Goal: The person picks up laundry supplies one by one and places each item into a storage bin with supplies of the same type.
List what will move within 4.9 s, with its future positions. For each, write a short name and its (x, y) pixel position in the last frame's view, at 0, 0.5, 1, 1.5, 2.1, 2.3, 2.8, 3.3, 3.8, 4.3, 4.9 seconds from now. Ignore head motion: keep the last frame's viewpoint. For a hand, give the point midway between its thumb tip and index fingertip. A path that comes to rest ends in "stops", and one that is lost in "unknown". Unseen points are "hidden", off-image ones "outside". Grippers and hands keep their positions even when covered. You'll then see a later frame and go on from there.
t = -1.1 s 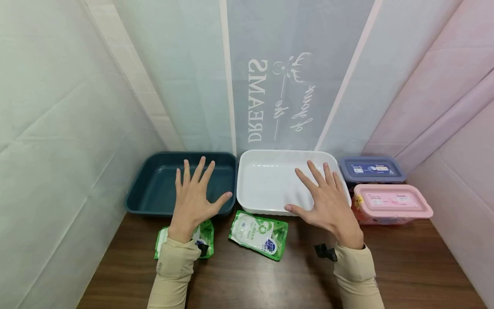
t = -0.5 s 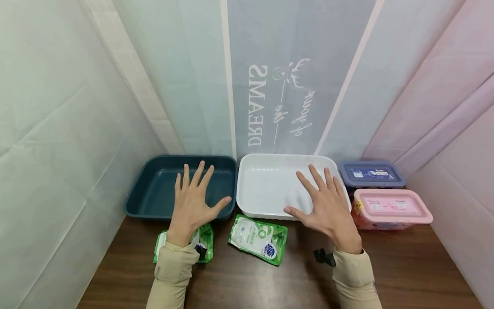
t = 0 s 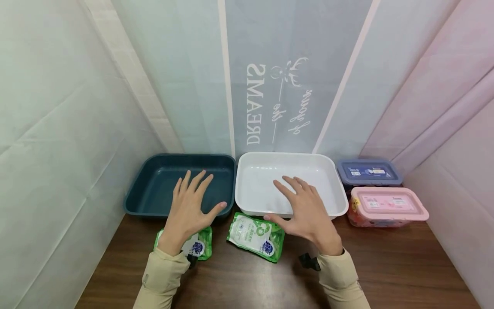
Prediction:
green and white detergent pouch: (185, 243) (185, 243) (185, 243) (185, 241) (185, 244) (185, 247) (184, 254) (181, 255) (184, 247) (194, 237) (202, 227)
left hand: (220, 191) (192, 210) (172, 227) (180, 236) (181, 238) (181, 240) (181, 244) (179, 244) (180, 237) (185, 229) (189, 224)
right hand: (274, 200) (240, 216) (220, 233) (215, 238) (211, 237) (210, 236) (211, 236) (210, 237) (201, 243) (205, 238) (214, 221)

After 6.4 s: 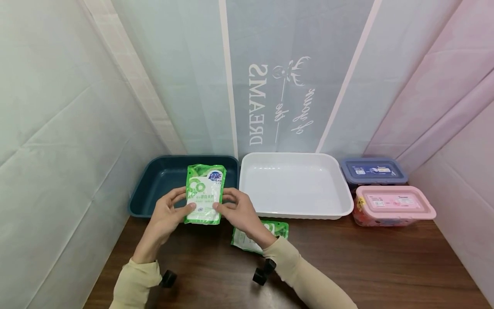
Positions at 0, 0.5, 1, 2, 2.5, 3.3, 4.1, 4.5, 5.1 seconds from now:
green and white detergent pouch: (205, 194) (207, 186) (207, 183) (210, 185) (210, 186) (210, 188) stops
left hand: (194, 197) (197, 189) (198, 186) (202, 188) (203, 188) (202, 190) stops
right hand: (217, 199) (218, 193) (220, 189) (220, 191) (220, 192) (218, 198) stops

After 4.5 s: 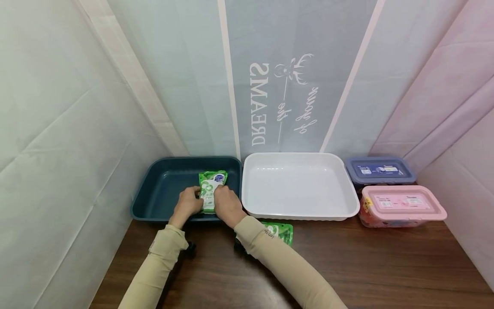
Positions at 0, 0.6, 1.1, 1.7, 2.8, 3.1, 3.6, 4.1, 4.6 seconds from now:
green and white detergent pouch: (266, 238) (266, 238) (266, 238) (266, 238) (263, 238) (261, 240) (260, 242) (256, 247) (254, 249)
left hand: (203, 194) (202, 194) (207, 192) (216, 200) (250, 233) (250, 237) (250, 242) (246, 252) (243, 254)
right hand: (221, 198) (218, 200) (224, 194) (246, 212) (254, 247) (254, 250) (254, 255) (268, 242) (274, 242)

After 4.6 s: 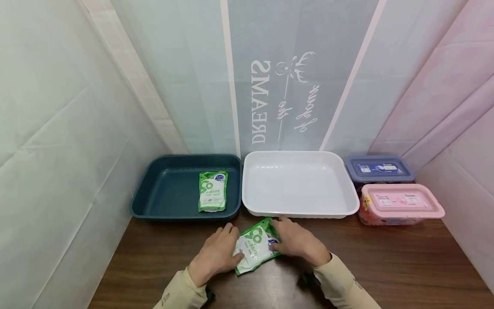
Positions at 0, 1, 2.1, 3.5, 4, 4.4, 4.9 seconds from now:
green and white detergent pouch: (254, 246) (247, 255) (243, 241) (215, 188) (197, 178) (184, 173) (177, 179)
left hand: (243, 252) (243, 245) (237, 231) (206, 196) (187, 185) (173, 182) (168, 186)
right hand: (274, 240) (268, 234) (256, 234) (228, 195) (213, 189) (199, 185) (191, 190)

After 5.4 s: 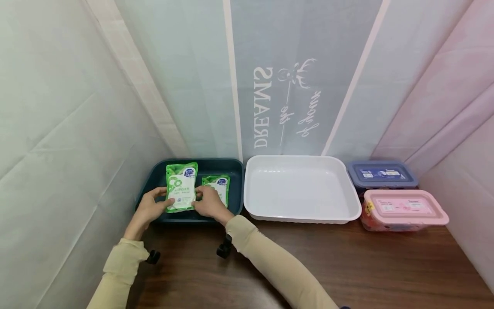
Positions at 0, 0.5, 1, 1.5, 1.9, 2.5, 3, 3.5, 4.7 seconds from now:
green and white detergent pouch: (181, 187) (179, 191) (180, 196) (182, 199) stops
left hand: (171, 195) (169, 199) (169, 203) (169, 206) (169, 207) (180, 200) (197, 200) (216, 203) (251, 214)
right hand: (194, 197) (191, 202) (191, 208) (195, 209) (196, 201) (202, 201) (220, 203) (264, 209) (404, 203)

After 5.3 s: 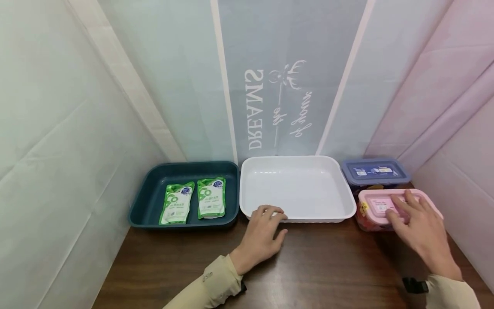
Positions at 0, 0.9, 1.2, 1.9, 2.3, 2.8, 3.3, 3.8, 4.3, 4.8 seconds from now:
pink lidded laundry pod box: (398, 211) (399, 225) (399, 229) (386, 237) (373, 239) (363, 240) (350, 240) (333, 240) (318, 241) (306, 243)
left hand: (291, 227) (356, 255) (366, 257) (363, 262) (356, 264) (343, 262) (329, 263) (311, 261) (294, 243) (279, 239)
right hand: (399, 204) (402, 221) (399, 226) (385, 235) (405, 234) (408, 240) (392, 240) (372, 241) (356, 238) (344, 240)

